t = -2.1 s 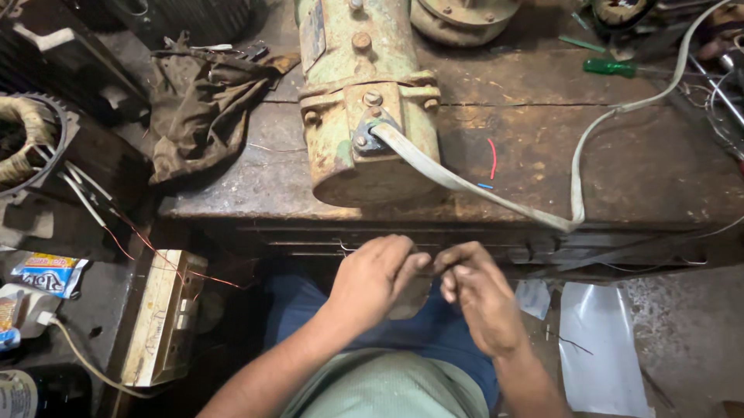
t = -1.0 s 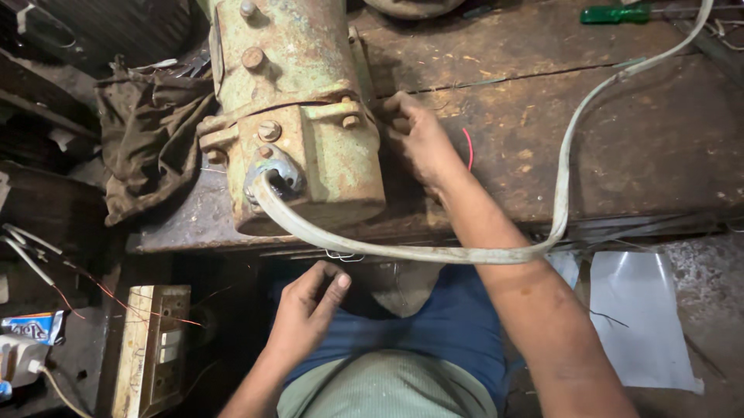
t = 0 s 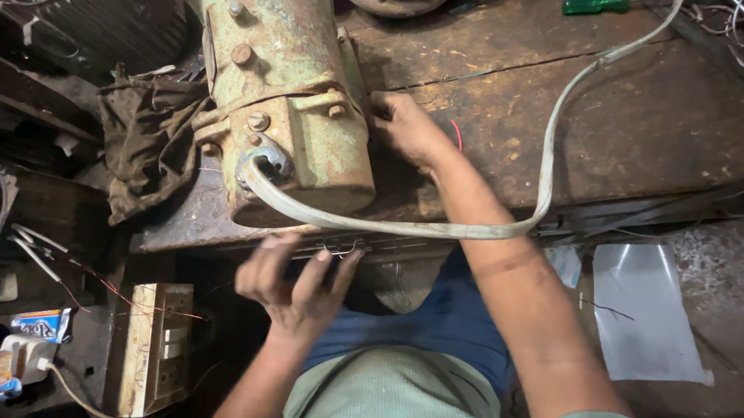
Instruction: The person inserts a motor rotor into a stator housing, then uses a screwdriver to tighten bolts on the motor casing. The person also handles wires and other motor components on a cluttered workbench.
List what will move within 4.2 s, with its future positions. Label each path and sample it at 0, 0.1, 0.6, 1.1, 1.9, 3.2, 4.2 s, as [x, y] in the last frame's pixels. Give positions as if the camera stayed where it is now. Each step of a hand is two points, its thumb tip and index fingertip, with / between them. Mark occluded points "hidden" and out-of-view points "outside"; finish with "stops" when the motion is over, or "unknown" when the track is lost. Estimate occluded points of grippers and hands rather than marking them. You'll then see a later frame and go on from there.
pale green motor with grey cable: [285, 93] [285, 93] [286, 94] [284, 89] [301, 49] [311, 50] [302, 50]
left hand: [358, 250]/[322, 241] [362, 229]/[317, 222] [360, 200]/[324, 192] [344, 234]/[309, 226] [397, 144]/[384, 137] [408, 130]/[406, 128] [411, 126]/[414, 118]
right hand: [362, 121]/[352, 111] [365, 124]/[355, 113] [362, 114]/[354, 123] [462, 107]/[457, 101] [397, 189]/[404, 156] [400, 173]/[407, 161] [389, 174]/[392, 153]

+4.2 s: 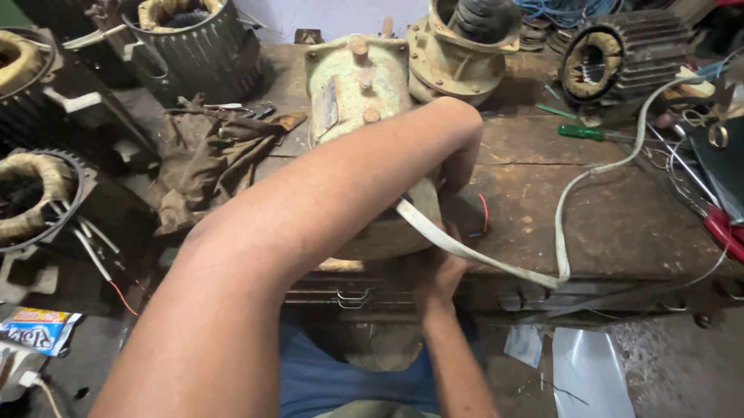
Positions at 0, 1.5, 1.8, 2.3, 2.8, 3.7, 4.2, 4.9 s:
pale green motor with grey cable: [366, 122] [369, 119] [368, 120] [370, 124] [369, 124] [367, 122] [376, 150] [366, 149]
left hand: [441, 197]/[436, 191] [476, 176]/[477, 178] [541, 136]/[558, 131] [575, 108]/[597, 95] [579, 116]/[603, 97] [461, 193]/[458, 180] [440, 55]/[423, 61] [268, 119]/[264, 129]
right hand: [429, 233]/[426, 216] [421, 228]/[430, 217] [419, 230]/[429, 217] [417, 226]/[429, 216] [417, 229]/[429, 215] [417, 231]/[428, 217] [431, 255]/[467, 216] [457, 183]/[464, 181]

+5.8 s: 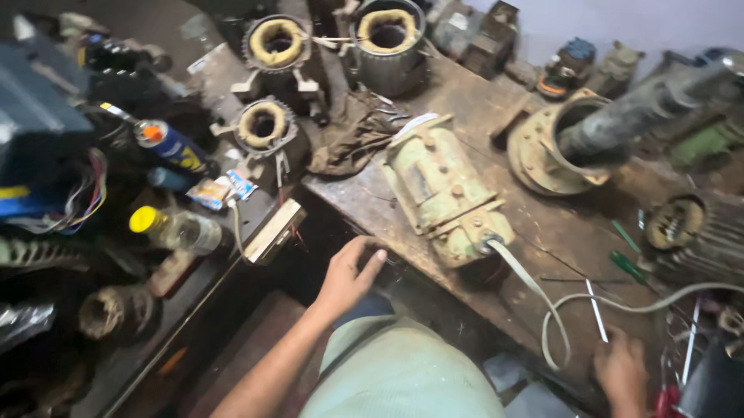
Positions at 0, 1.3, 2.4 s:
steel T-handle socket wrench: [598, 313] outside [544, 305]
left hand: [384, 254]/[380, 245] outside [558, 299]/[543, 285]
right hand: [600, 342]/[610, 321] outside [570, 359]/[580, 347]

